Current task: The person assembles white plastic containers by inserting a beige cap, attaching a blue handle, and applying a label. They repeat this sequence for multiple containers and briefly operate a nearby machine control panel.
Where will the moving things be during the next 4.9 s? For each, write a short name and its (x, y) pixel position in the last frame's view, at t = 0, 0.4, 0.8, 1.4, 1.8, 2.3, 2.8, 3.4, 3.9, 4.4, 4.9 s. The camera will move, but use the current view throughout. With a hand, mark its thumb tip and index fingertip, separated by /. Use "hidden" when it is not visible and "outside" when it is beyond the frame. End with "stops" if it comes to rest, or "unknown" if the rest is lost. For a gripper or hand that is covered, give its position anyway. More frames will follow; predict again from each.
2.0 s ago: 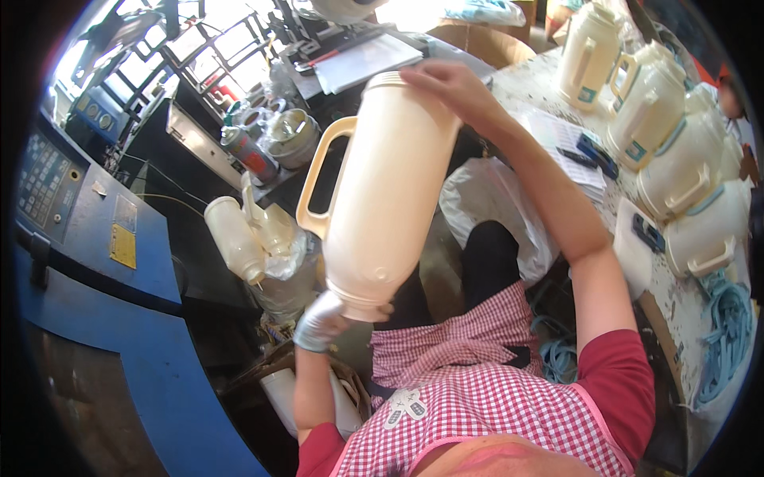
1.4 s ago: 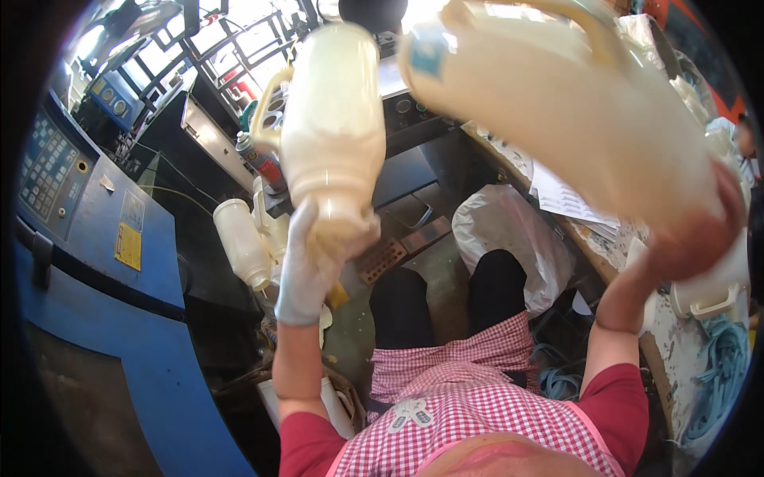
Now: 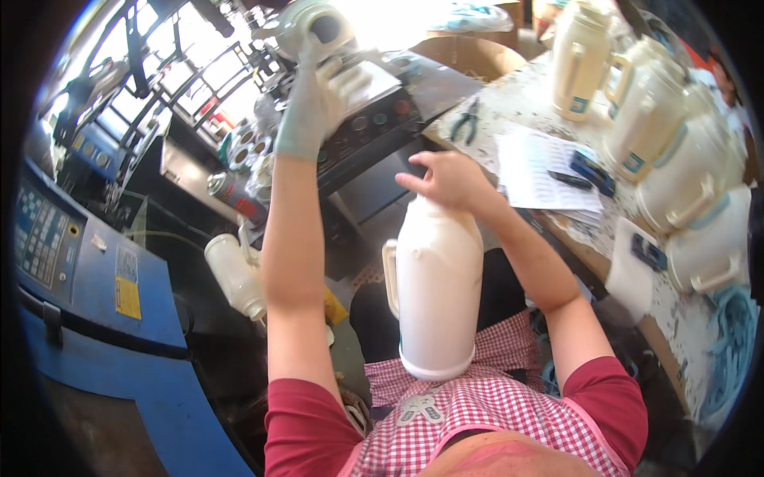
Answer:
cream plastic jug: (438, 286) (445, 318) (425, 309) (424, 323) (425, 324) (429, 323) (429, 336) (415, 331) (408, 330) (435, 344) (441, 352)
blue plastic handle: hidden hidden hidden hidden hidden (726, 321) (720, 283) (400, 215) (389, 259) (403, 255) (408, 264)
left hand: (340, 76)/(354, 70) (425, 218)/(416, 206) (372, 269)/(368, 274) (383, 302)/(382, 307) (384, 311)/(381, 316) (391, 311)/(391, 313) (420, 336)/(413, 297) (345, 260)/(380, 247) (343, 304)/(355, 286) (377, 315)/(384, 283) (381, 317)/(393, 298)
right hand: (405, 177)/(414, 159) (620, 278)/(620, 269) (707, 328)/(704, 340) (728, 308)/(722, 317) (716, 311)/(715, 325) (729, 321)/(727, 312) (738, 275)/(736, 271) (458, 277)/(431, 271) (433, 254)/(435, 262) (457, 258)/(435, 257) (459, 272)/(439, 268)

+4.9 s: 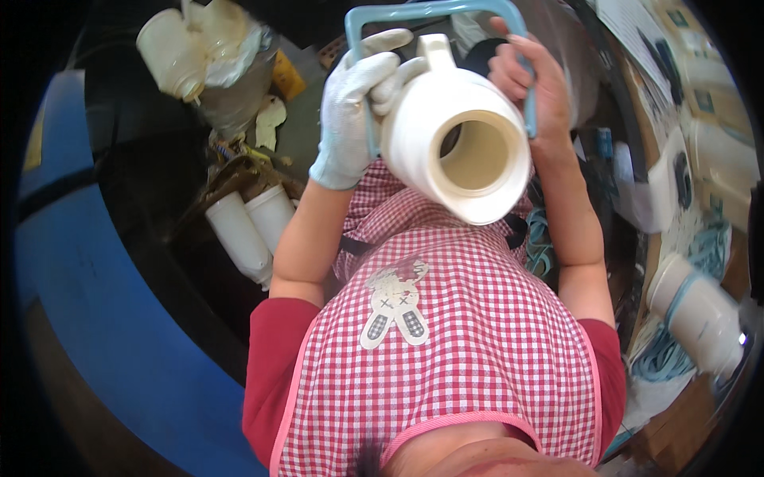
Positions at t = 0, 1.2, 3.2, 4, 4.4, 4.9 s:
cream plastic jug: (451, 141) (493, 34) hidden hidden hidden hidden
blue plastic handle: (432, 10) (71, 230) hidden hidden hidden hidden
right hand: (520, 41)/(488, 25) (639, 68)/(600, 43) unknown

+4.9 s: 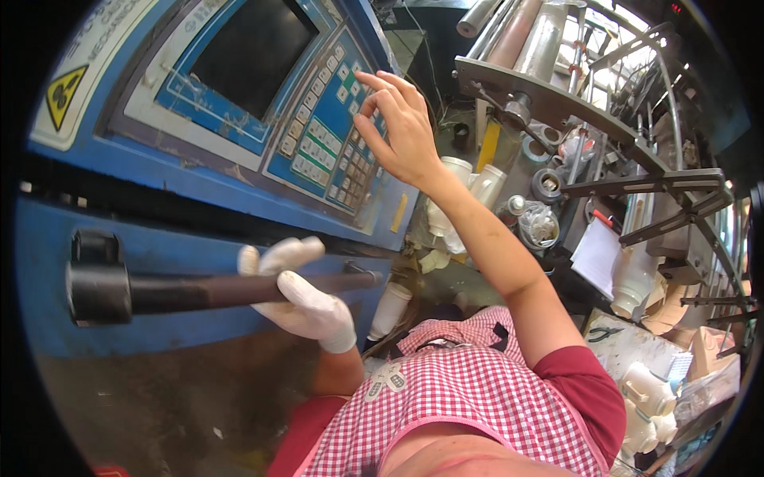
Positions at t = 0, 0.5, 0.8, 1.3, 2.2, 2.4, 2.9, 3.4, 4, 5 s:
left hand: (285, 274)/(239, 249) (270, 288)/(235, 269) (266, 287)/(233, 271) (267, 283)/(233, 268) (263, 289)/(229, 273) (264, 289)/(230, 271) (265, 287)/(235, 268) stops
right hand: (361, 121)/(371, 115) (344, 113)/(354, 109) (352, 121)/(360, 113) (350, 139)/(359, 128) (340, 113)/(351, 101) (339, 112)/(350, 100) (325, 124)/(340, 111) (345, 149)/(358, 132) (342, 138)/(358, 117) (320, 174)/(337, 157)

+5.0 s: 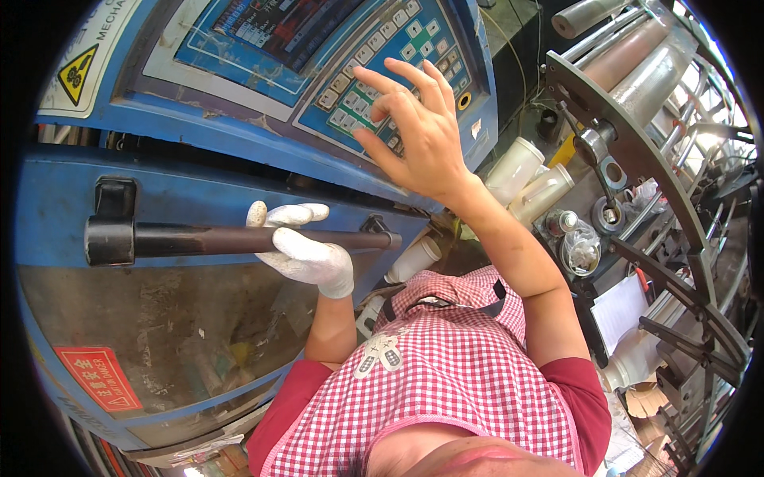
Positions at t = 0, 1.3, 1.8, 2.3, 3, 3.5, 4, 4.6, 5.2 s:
right hand: (361, 131)/(382, 118) (417, 100)/(436, 59) (415, 102)/(436, 86) (414, 98)/(434, 85) (370, 164)/(381, 146) (361, 176)/(375, 164) (356, 175)/(369, 162) (384, 174)/(399, 157) (384, 170)/(395, 149)

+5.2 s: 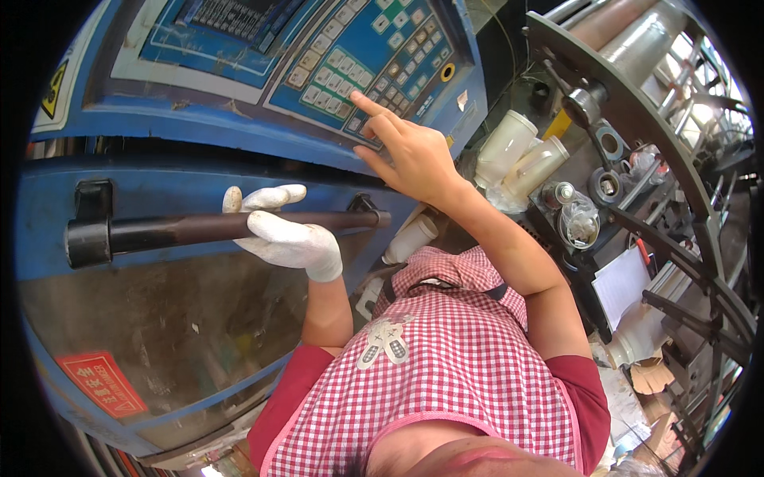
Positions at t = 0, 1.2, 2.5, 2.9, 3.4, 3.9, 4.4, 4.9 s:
right hand: (363, 150)/(372, 127) (391, 54)/(409, 5) (392, 76)/(402, 41) (394, 78)/(401, 27) (397, 71)/(407, 25) (393, 57)/(410, 9) (385, 81)/(395, 45) (358, 133)/(373, 115)

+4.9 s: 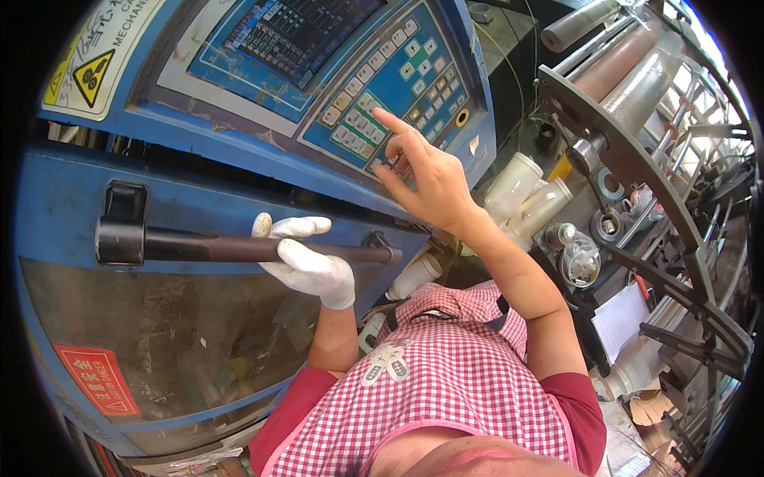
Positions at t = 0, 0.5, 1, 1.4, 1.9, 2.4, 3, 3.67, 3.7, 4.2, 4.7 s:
right hand: (382, 173)/(398, 156) (376, 196)/(388, 181) (376, 178)/(391, 163) (377, 173)/(392, 159) (378, 178)/(392, 163) (380, 175)/(394, 159) (369, 190)/(377, 157) (420, 113)/(442, 63) (420, 111)/(442, 60) (414, 101)/(434, 57) (417, 90)/(433, 59)

